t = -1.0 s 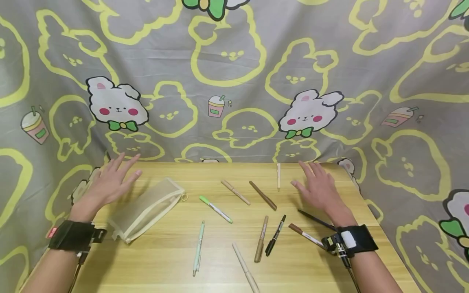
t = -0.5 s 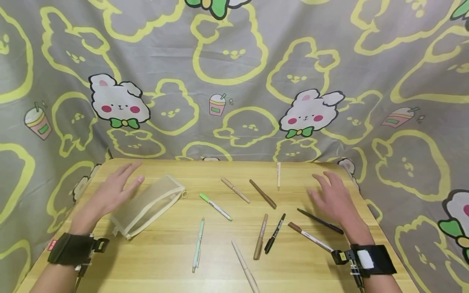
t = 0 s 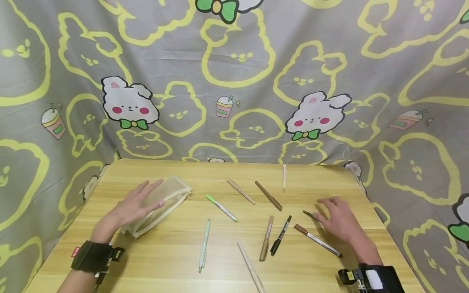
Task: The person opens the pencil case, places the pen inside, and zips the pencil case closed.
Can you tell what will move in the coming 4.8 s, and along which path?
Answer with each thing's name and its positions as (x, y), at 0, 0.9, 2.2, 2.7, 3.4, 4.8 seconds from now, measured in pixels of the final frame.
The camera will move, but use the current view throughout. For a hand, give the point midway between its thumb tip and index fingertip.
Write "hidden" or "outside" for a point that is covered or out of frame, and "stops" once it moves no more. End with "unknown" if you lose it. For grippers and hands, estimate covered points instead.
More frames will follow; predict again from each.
dark blue pen: (320, 221) (318, 220) (284, 197) (268, 199) (244, 205) (209, 205)
right hand: (322, 208) (324, 222) (289, 191) (273, 191) (248, 196) (213, 197)

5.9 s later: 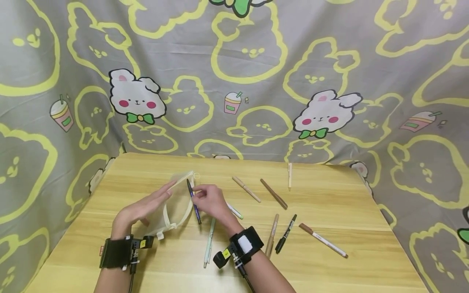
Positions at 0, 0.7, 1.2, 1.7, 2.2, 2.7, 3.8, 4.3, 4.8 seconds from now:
dark blue pen: (194, 201) (181, 204) (174, 206) hidden hidden hidden hidden hidden hidden
right hand: (197, 195) (184, 197) (181, 197) (190, 197) (223, 194) (267, 188) (322, 216) (321, 233) (321, 236)

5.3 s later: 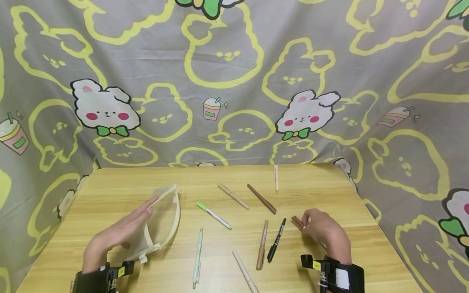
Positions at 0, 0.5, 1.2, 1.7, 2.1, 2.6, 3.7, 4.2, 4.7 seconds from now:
white marker with brown cap: (309, 232) (296, 221) (268, 213) (264, 217) (255, 214) (243, 216) (199, 222) (179, 224) (169, 220)
right hand: (310, 230) (295, 211) (268, 201) (263, 206) (256, 203) (244, 206) (202, 215) (182, 217) (172, 213)

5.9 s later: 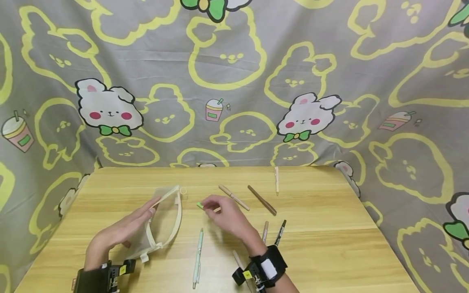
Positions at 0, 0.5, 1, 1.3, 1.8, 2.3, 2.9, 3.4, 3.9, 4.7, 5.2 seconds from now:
slim cream pen: (277, 181) (277, 181) (277, 181) (277, 181) (277, 175) (275, 175) (272, 175) (258, 179) (244, 180) (213, 192) (197, 203)
right hand: (208, 208) (245, 184) (267, 176) (278, 174) (282, 182) unknown

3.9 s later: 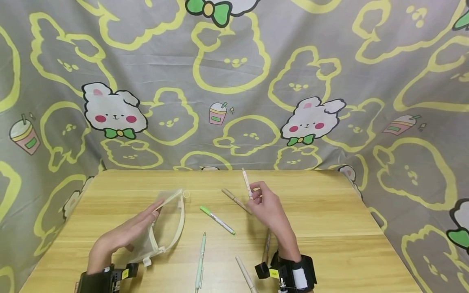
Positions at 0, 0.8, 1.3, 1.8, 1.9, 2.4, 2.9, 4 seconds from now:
slim cream pen: (248, 184) (217, 195) (201, 207) (185, 214) (181, 216) (172, 217) (156, 223) hidden
right hand: (255, 196) (227, 203) (210, 212) (195, 220) (192, 222) (180, 222) (168, 223) (220, 228)

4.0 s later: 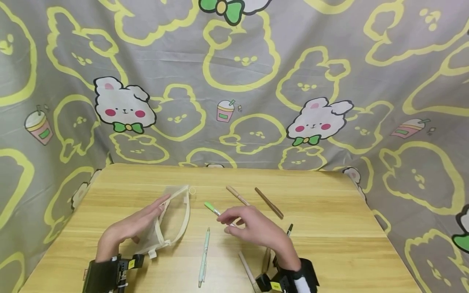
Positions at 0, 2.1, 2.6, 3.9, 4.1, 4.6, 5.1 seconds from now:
black marker: (287, 234) (282, 249) (283, 249) (285, 239) (281, 232) (271, 223) (262, 216)
right hand: (225, 224) (292, 241) (292, 242) (296, 239) (290, 234) (275, 222) (265, 214)

